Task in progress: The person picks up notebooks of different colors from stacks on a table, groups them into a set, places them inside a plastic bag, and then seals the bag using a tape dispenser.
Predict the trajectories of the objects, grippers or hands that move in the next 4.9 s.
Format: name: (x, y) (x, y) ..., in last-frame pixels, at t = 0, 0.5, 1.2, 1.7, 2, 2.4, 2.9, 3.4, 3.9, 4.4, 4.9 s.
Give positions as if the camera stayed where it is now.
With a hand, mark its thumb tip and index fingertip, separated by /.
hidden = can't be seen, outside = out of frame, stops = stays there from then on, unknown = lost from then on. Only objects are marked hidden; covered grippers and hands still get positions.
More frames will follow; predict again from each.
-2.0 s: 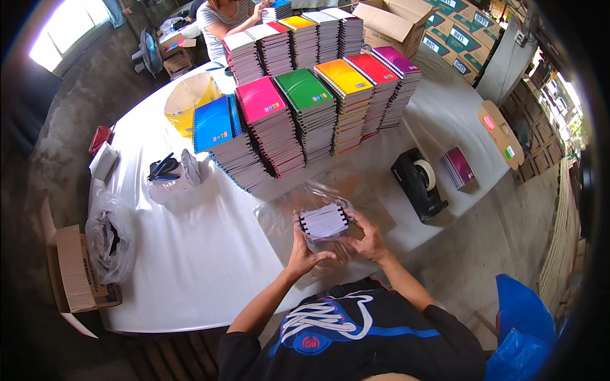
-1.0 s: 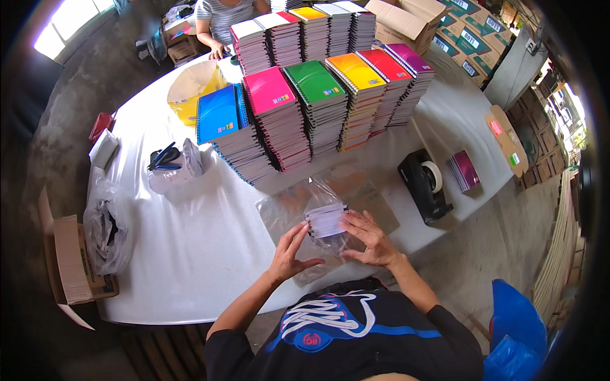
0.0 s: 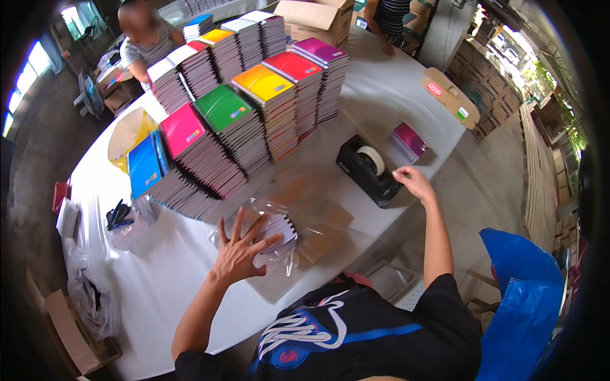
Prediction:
left hand: (260, 272)/(280, 239) (256, 273)/(276, 241) (260, 265)/(286, 235) (284, 253)/(277, 239) (279, 233)/(273, 223) (273, 233)/(262, 218) (270, 232)/(266, 223) (273, 251)/(270, 230) (270, 251)/(276, 241) (270, 253)/(277, 243) (276, 252)/(266, 230)
right hand: (392, 174)/(394, 174) (397, 194)/(395, 197) (286, 221)/(266, 182) (286, 231)/(277, 216) (278, 245)/(276, 193) (274, 232)/(271, 193) (278, 230)/(274, 222) (298, 249)/(290, 249) (385, 176)/(391, 183) (404, 201)/(404, 209) (302, 227)/(297, 240)

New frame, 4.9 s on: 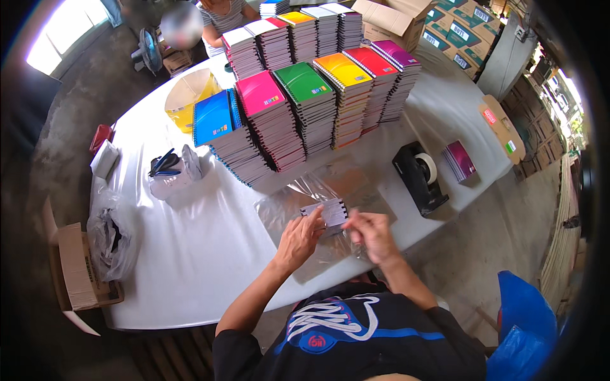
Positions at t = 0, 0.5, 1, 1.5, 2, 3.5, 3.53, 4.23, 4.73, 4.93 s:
plastic-wrapped notebook set with purple cover: (325, 216) (326, 218) (327, 224) (353, 253) (487, 171) (467, 155) stops
set of assorted-color spiral notebooks: hidden hidden hidden hidden hidden hidden hidden (195, 147) (266, 168) (283, 180)
left hand: (320, 232)/(320, 207) (318, 239)/(327, 220) (326, 239)/(327, 213) (317, 248)/(316, 227) (333, 251)/(347, 209) (310, 186)/(299, 171) (290, 174)/(276, 167) (187, 166)/(191, 150) (269, 171)/(271, 156) (279, 181)/(279, 170)
right hand: (355, 212)/(346, 224) (329, 230)/(324, 244) (342, 246)/(342, 246) (368, 260)/(362, 233) (496, 177)/(494, 166) (423, 208)/(444, 194) (426, 202)/(445, 188) (285, 101)/(267, 96) (307, 205)/(281, 179) (321, 120)/(296, 90)

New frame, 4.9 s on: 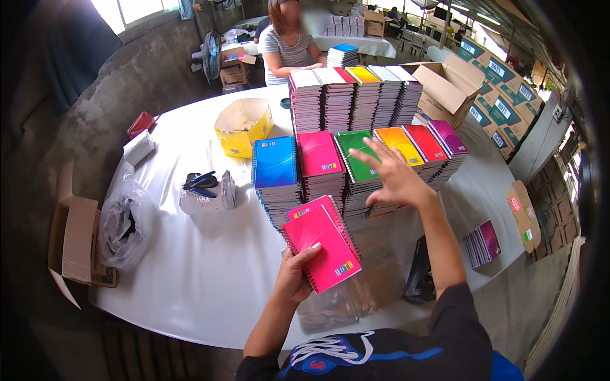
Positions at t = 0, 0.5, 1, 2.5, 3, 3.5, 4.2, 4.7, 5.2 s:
set of assorted-color spiral notebooks: (322, 244) (339, 243) (364, 242) (377, 232) (368, 246) (353, 281) (349, 287) stops
left hand: (319, 245)/(319, 232) (316, 238)/(330, 227) (362, 251)/(363, 232) (351, 237)/(371, 225) (356, 250)/(367, 235) (333, 282)/(351, 266) (341, 307)/(330, 271) (359, 312)/(332, 276) (363, 301)/(331, 275)
right hand: (370, 194)/(356, 159) (396, 179)/(388, 159) (414, 166)/(403, 152) (404, 250)/(400, 226) (460, 166)/(457, 149) (390, 248)/(366, 244) (356, 308)/(358, 263) (349, 308)/(354, 276) (349, 307)/(354, 272)

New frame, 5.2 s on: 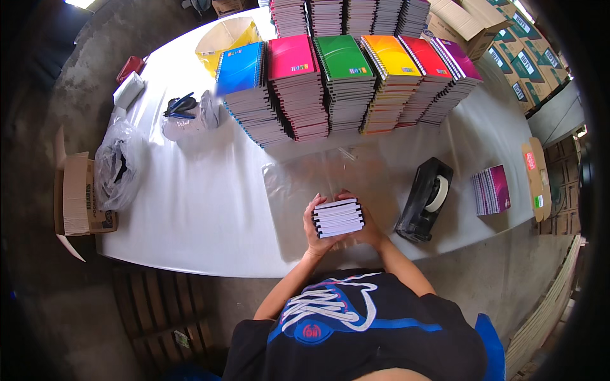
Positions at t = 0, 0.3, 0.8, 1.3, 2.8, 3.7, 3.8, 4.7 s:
set of assorted-color spiral notebooks: (338, 218) (337, 219) (340, 215) (339, 201) (332, 193) (323, 197) (314, 200) (322, 203)
clear plastic wrapping sheet: (330, 198) (330, 198) (330, 198) (330, 198) (331, 210) (321, 208) (326, 218) (344, 213)
left hand: (350, 231)/(316, 198) (350, 242)/(307, 194) (354, 226)/(319, 199) (314, 224)/(292, 205) (310, 217)/(297, 183) (321, 212)/(310, 184) (319, 219)/(312, 192) (324, 218)/(315, 183)
right hand: (336, 236)/(342, 197) (340, 236)/(345, 193) (339, 229)/(346, 193) (335, 211)/(332, 190) (328, 201)/(326, 185) (322, 198)/(342, 169) (317, 201)/(334, 174) (356, 186)/(362, 187)

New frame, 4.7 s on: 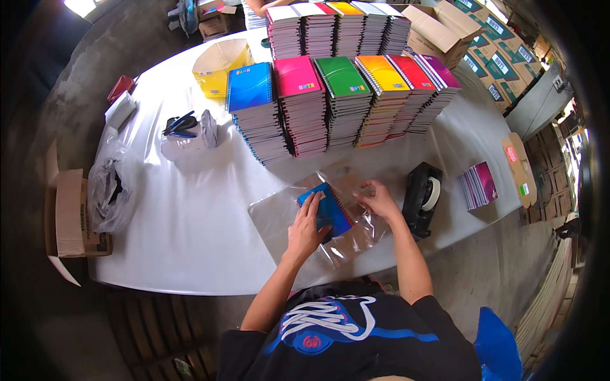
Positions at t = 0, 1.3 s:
clear plastic wrapping sheet: (349, 219) (328, 221)
left hand: (329, 227)/(318, 194) (343, 233)/(325, 196)
right hand: (355, 195)/(360, 196) (331, 217)/(330, 212)

